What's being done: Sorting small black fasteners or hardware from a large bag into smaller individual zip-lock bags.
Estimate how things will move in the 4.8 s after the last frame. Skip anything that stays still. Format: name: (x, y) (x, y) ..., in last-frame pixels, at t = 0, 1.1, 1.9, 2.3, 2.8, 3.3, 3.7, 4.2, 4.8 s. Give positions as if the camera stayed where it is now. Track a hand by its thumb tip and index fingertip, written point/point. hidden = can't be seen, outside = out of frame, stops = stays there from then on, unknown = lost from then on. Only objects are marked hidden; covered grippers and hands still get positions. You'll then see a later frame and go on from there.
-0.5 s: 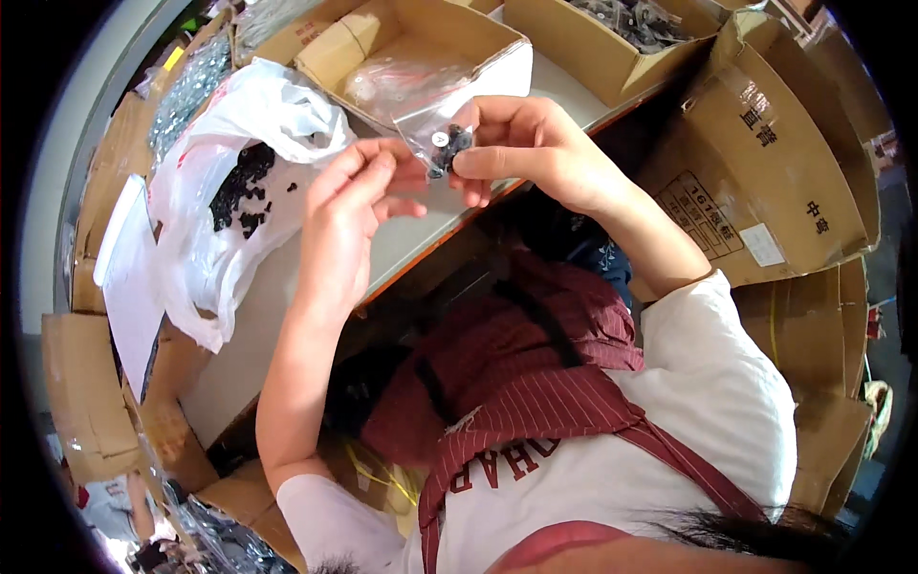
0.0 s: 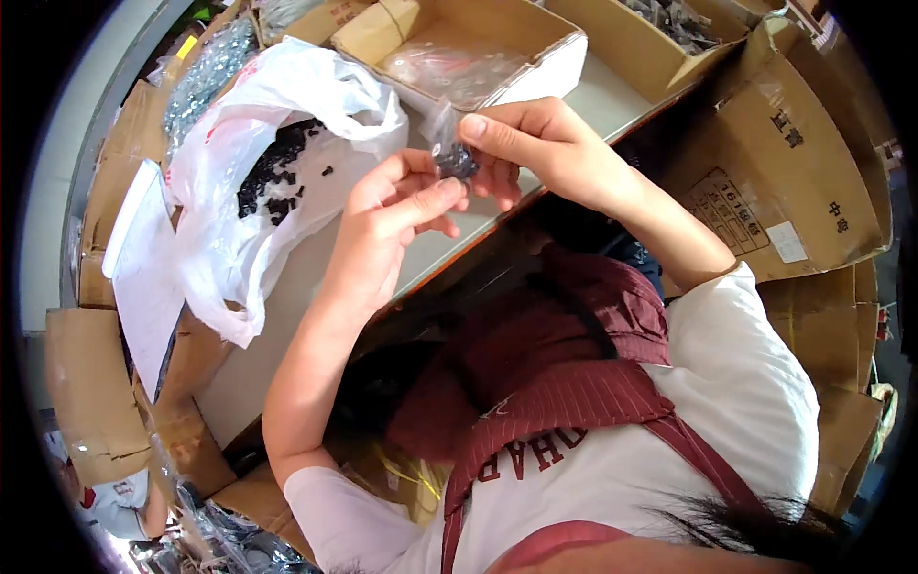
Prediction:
small zip-lock bag of black fasteners: (450, 146) (350, 176) (348, 182) (353, 181) (440, 126) hidden hidden hidden hidden
small empty clear zip-lock bag: hidden hidden hidden hidden hidden hidden hidden (416, 152) (394, 196)
left hand: (451, 182)/(452, 173) (343, 206)/(361, 200) (347, 209)/(352, 207) (358, 211)/(360, 204) (339, 204)/(347, 192) (360, 211)/(368, 200) (370, 215)/(378, 204) (354, 199)/(359, 173) (378, 203)/(365, 179)
right hand: (466, 135)/(469, 171) (375, 175)/(372, 190) (370, 202)/(365, 199) (371, 193)/(372, 198) (458, 135)/(463, 137) (525, 18)/(504, 3) (520, 45)/(509, 43) (400, 108)/(353, 86) (384, 169)/(371, 160)

